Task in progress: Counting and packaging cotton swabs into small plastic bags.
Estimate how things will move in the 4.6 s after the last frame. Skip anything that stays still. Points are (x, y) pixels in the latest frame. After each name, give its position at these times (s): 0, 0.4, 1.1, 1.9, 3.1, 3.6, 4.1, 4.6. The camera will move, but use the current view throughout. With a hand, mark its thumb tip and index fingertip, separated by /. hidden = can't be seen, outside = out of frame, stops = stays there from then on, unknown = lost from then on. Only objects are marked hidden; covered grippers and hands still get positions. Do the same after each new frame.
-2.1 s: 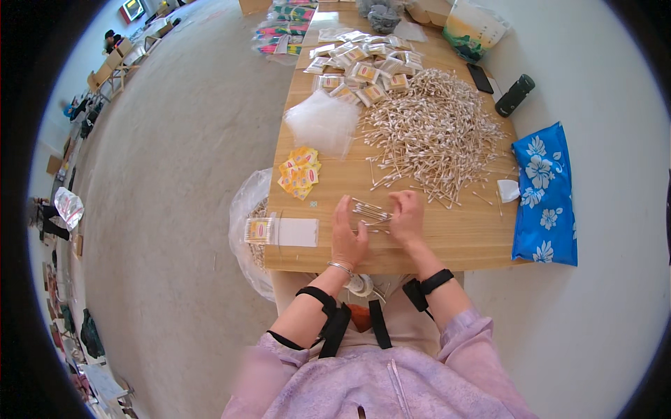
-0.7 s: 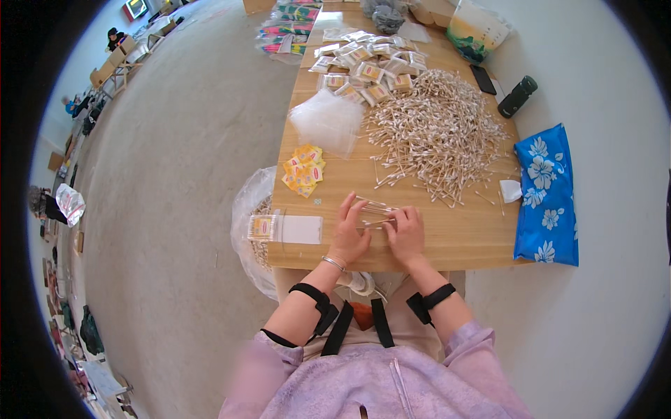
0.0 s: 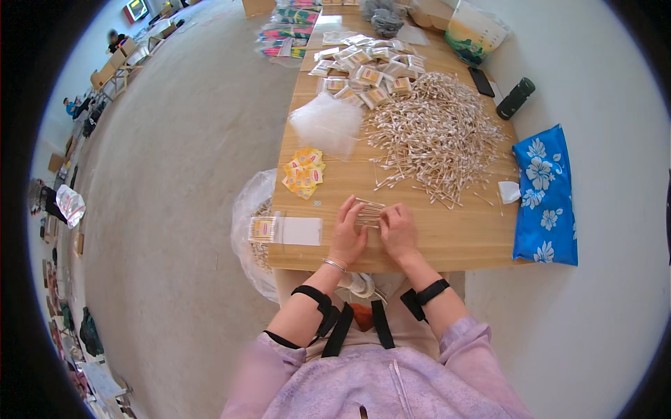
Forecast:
bunch of cotton swabs: (370, 214) (372, 212) (364, 218) (360, 222) (370, 226) (367, 229) (369, 226) (360, 227)
left hand: (365, 228)/(364, 205) (365, 225)/(363, 204) (367, 226)/(356, 199) (347, 219)/(347, 199) (373, 231)/(374, 218) (354, 222)/(348, 201) (346, 215)/(344, 196) (337, 207)/(344, 195)
right hand: (383, 220)/(384, 216) (387, 221)/(388, 211) (375, 219)/(373, 204) (358, 248)/(369, 211) (396, 188)/(407, 182) (373, 189)/(374, 188) (387, 206)/(389, 192) (376, 211)/(379, 193)

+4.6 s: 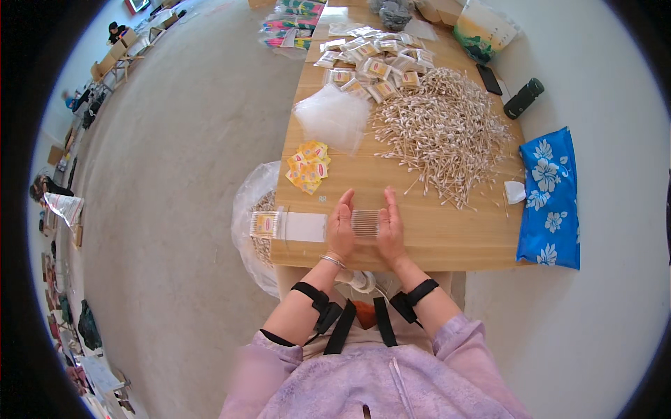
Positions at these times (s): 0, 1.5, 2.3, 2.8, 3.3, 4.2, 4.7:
left hand: (342, 203)/(349, 191) (340, 206)/(347, 194) (345, 211)/(348, 199) (362, 264)/(358, 234) (368, 263)/(357, 231) (370, 254)/(356, 223) (368, 246)/(355, 219)
right hand: (381, 209)/(385, 190) (351, 242)/(369, 208) (348, 253)/(368, 212) (351, 254)/(369, 210) (354, 251)/(369, 211) stops

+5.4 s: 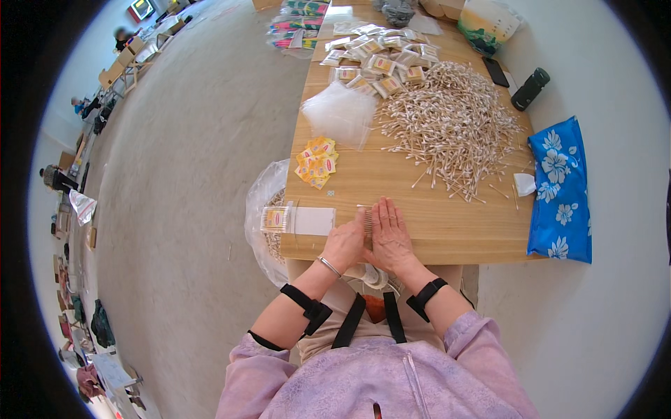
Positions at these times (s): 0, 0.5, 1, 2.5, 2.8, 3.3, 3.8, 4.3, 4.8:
bunch of cotton swabs: (368, 220) (366, 223) (347, 221) (307, 221) (302, 221) (299, 220) (283, 220) hidden hidden
left hand: (365, 236)/(362, 208) (362, 227)/(357, 207) (335, 209)/(339, 197) (277, 209)/(283, 202) (273, 209)/(282, 201) (260, 204)/(277, 196) (262, 206)/(281, 197) (268, 210)/(270, 205) (375, 217)/(376, 195)
right hand: (362, 245)/(378, 205) (358, 251)/(377, 211) (339, 244)/(356, 210) (301, 249)/(317, 210) (291, 248)/(308, 210) (302, 213)/(319, 187) (279, 214)/(294, 190) (299, 218)/(304, 190) (413, 197)/(423, 180)

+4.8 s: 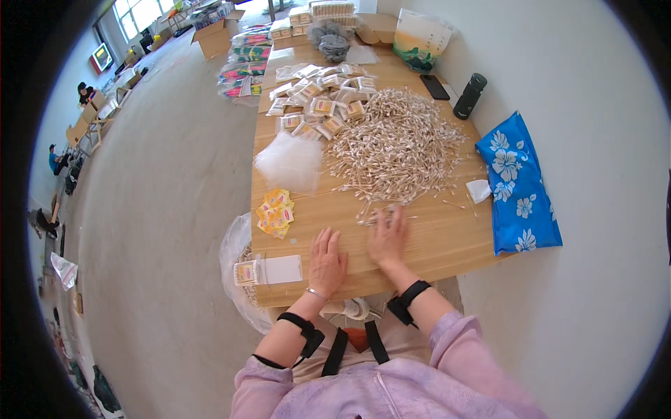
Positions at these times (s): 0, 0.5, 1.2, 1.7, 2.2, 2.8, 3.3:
bunch of cotton swabs: (380, 215) (346, 228) (351, 239) (349, 243) (354, 234) stops
left hand: (338, 254)/(335, 233) (337, 248)/(330, 229) (332, 246)/(331, 236) (337, 247)/(337, 238) (339, 247)/(338, 240) (342, 249)/(342, 244) (348, 255)/(348, 252)
right hand: (372, 228)/(379, 210) (377, 214)/(374, 198) (370, 238)/(366, 230) (360, 247)/(357, 243) (390, 221)/(390, 219) (359, 232)/(357, 227) (365, 223)/(365, 221)

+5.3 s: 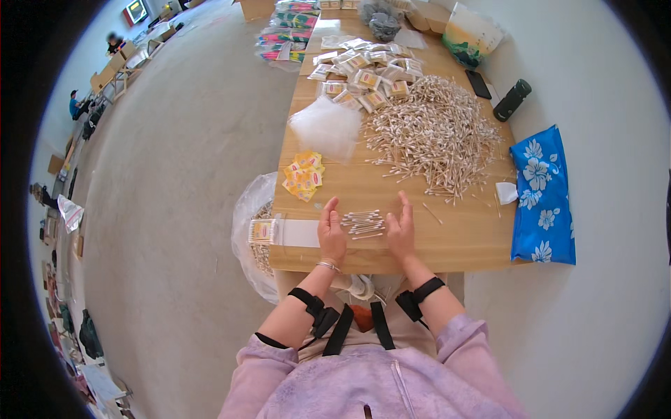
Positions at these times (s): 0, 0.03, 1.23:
right hand: (385, 220)/(396, 195) (386, 217)/(397, 194) (366, 229)/(375, 203)

